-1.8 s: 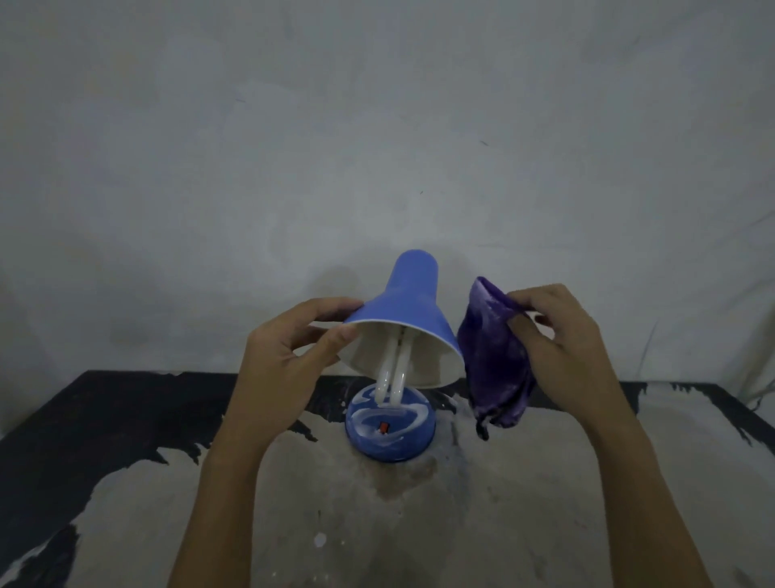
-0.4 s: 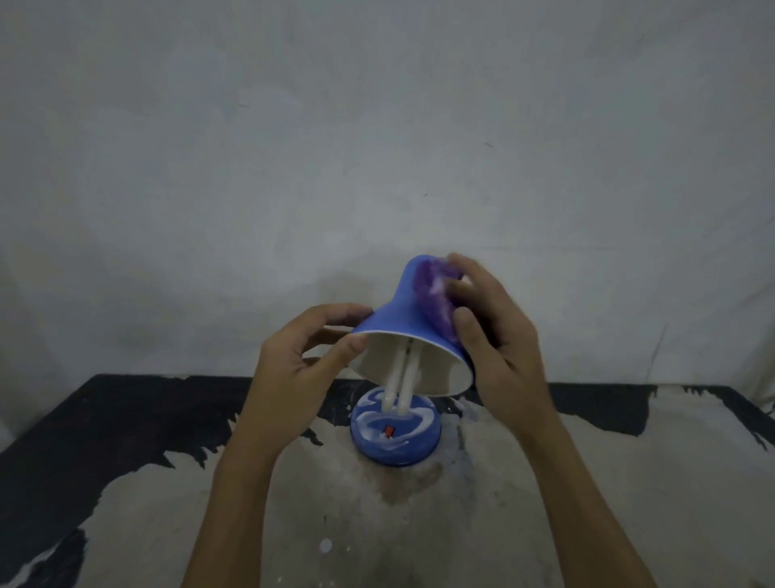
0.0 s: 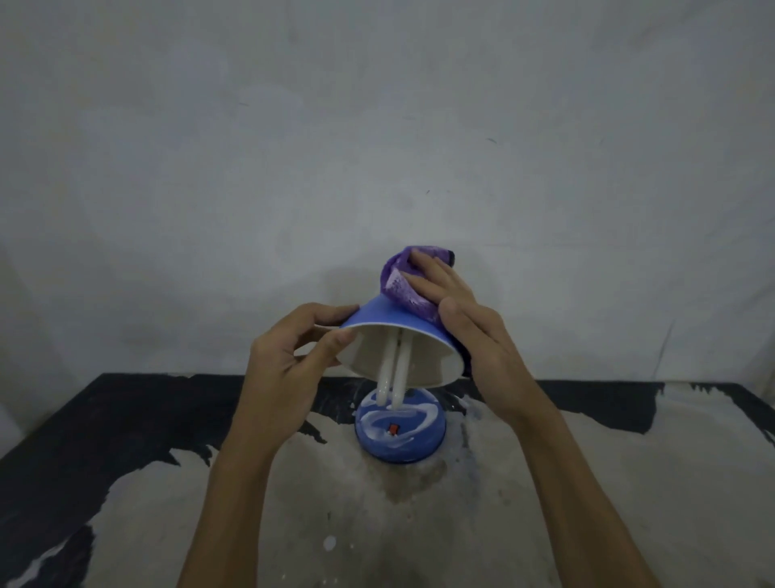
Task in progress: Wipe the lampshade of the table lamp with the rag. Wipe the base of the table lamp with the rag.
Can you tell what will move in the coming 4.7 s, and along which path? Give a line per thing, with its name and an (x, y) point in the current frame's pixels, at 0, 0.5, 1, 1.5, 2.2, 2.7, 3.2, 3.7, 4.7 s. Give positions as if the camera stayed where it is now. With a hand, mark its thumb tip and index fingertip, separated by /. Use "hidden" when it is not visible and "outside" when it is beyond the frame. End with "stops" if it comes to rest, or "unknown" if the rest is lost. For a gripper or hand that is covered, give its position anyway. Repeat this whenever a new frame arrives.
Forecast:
purple rag: (409, 279) (423, 266) (463, 409) (497, 380) (541, 343) (533, 383) (485, 393) (461, 440) (459, 473)
blue table lamp: (402, 347) (411, 349) (416, 352) (438, 342) (471, 318) (469, 334) (468, 335) (470, 333) (471, 329)
left hand: (347, 323)/(355, 309) (357, 328)/(365, 312) (362, 332)/(371, 316) (391, 302)/(399, 296) (453, 243)/(443, 258) (411, 309)/(412, 316) (414, 431)/(399, 402) (425, 452)/(394, 398) (382, 414)/(386, 403)
right hand: (435, 302)/(403, 275) (438, 274)/(425, 242) (454, 319)/(426, 323) (503, 311)/(465, 321) (553, 257)/(511, 273) (553, 319)/(513, 318) (484, 400)/(486, 368) (457, 440)/(454, 414) (443, 462)/(432, 429)

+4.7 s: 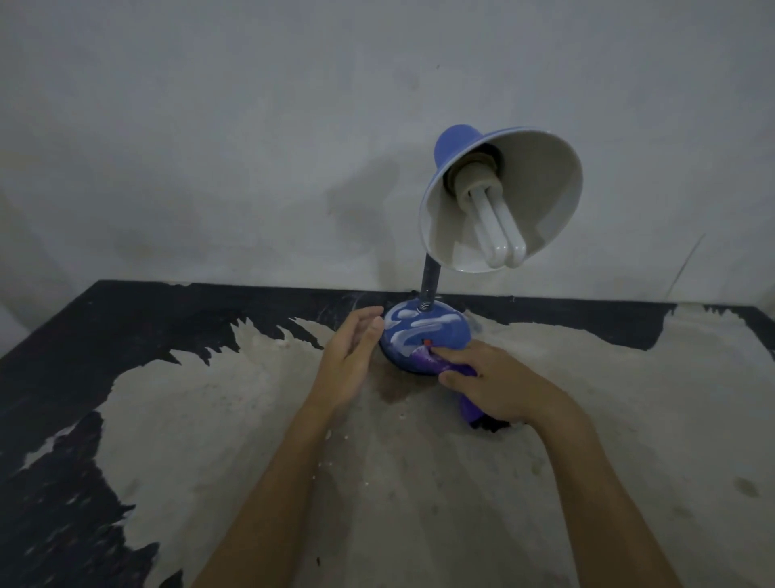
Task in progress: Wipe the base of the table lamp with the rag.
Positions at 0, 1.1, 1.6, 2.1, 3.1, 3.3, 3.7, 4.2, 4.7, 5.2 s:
purple rag: (454, 378) (464, 391) (482, 361) (410, 390) (395, 372) (435, 333) (408, 358) (436, 358) (460, 348) (433, 376)
left hand: (378, 321)/(383, 312) (385, 323)/(388, 314) (377, 322)/(388, 317) (371, 318)/(389, 317) (348, 305)/(376, 306) stops
right hand: (438, 367)/(429, 338) (436, 369)/(442, 349) (467, 336)/(470, 316) (389, 365)/(394, 337) (388, 341)/(383, 363) (436, 301)/(424, 310) (404, 345)/(400, 322) (433, 348)/(422, 319) (461, 329)/(453, 308) (428, 352)/(412, 335)

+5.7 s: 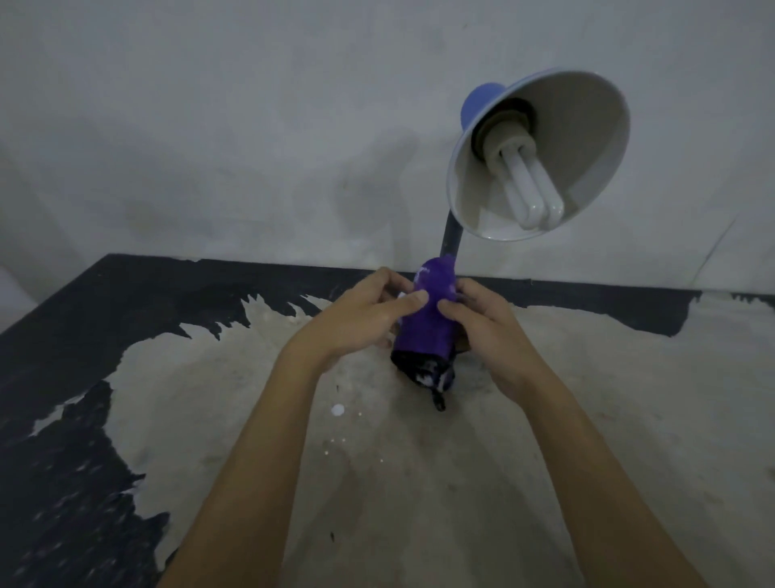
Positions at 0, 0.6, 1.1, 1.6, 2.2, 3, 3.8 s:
purple rag: (427, 324) (352, 291) (414, 330) (403, 316) (378, 312) (417, 266) (428, 276)
left hand: (424, 289)/(416, 293) (362, 266)/(348, 249) (408, 309)/(391, 296) (400, 307)/(387, 286) (387, 304)/(364, 283) (413, 278)/(411, 254) (425, 289)/(423, 275)
right hand: (440, 302)/(427, 290) (475, 292)/(465, 284) (483, 304)/(478, 298) (448, 330)/(458, 319) stops

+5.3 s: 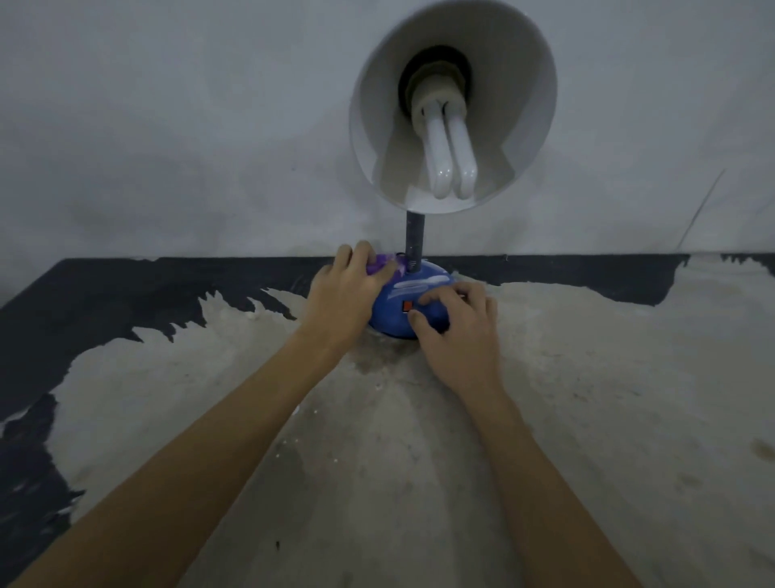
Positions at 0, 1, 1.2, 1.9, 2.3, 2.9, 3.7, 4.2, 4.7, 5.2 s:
purple rag: (384, 267) (397, 290) (376, 311) (372, 329) (394, 314) (420, 274) (438, 278) (387, 286) (412, 284) (449, 273)
blue table lamp: (443, 155) (441, 158) (442, 160) (448, 160) (448, 160) (459, 159) (462, 156) (461, 157) (470, 155) (479, 155)
left hand: (366, 289)/(382, 259) (370, 309)/(391, 272) (347, 303)/(386, 295) (372, 307)/(379, 289) (382, 278)/(396, 288) (361, 286)/(367, 270) (352, 305)/(365, 283) (352, 307)/(367, 288) (353, 309)/(366, 284) (373, 290)/(359, 279)
right hand: (413, 315)/(423, 304) (415, 317)/(422, 303) (417, 317)/(424, 304) (404, 297)/(394, 294) (369, 334)/(381, 286) (427, 295)/(418, 251) (453, 299)/(442, 259) (405, 312)/(382, 277) (434, 300)/(413, 262) (471, 290)/(451, 253)

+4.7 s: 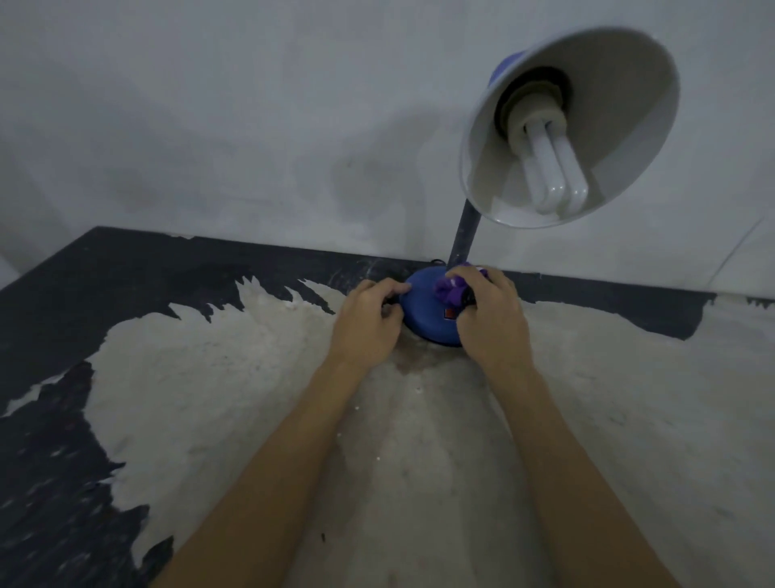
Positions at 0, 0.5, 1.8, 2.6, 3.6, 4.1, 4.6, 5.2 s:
purple rag: (454, 292) (493, 286) (500, 284) (451, 259) (479, 317) (435, 331) (444, 346) (430, 335)
left hand: (393, 309)/(407, 287) (416, 294)/(400, 281) (413, 294)/(397, 275) (415, 292)/(400, 273) (460, 285)/(459, 274) (433, 289)/(416, 292) (445, 304)/(435, 310) (410, 275)/(407, 281)
right hand: (475, 310)/(458, 271) (515, 304)/(497, 266) (516, 297)/(488, 275) (487, 266)/(469, 254) (479, 268)/(471, 272) (464, 282)/(478, 286) (467, 282)/(476, 286) (441, 275)/(454, 284)

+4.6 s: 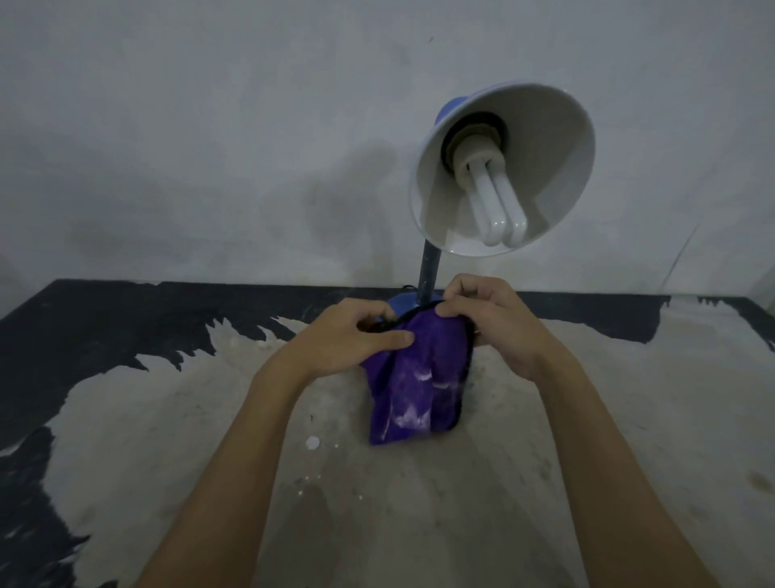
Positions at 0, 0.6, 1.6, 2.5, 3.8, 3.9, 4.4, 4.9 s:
purple rag: (418, 373) (406, 362) (387, 353) (406, 351) (383, 359) (390, 364) (440, 342) (475, 346)
left hand: (415, 332)/(407, 338) (381, 305)/(379, 311) (363, 308)/(370, 308) (382, 312)/(384, 301) (343, 299)/(356, 298) (346, 302)/(356, 300) (352, 308)/(359, 305) (388, 318)/(395, 311)
right hand: (435, 308)/(444, 313) (411, 302)/(424, 310) (360, 332)/(385, 298) (400, 330)/(426, 301) (371, 350)/(376, 334) (381, 358)/(385, 338) (450, 331)/(445, 316) (469, 330)/(480, 319)

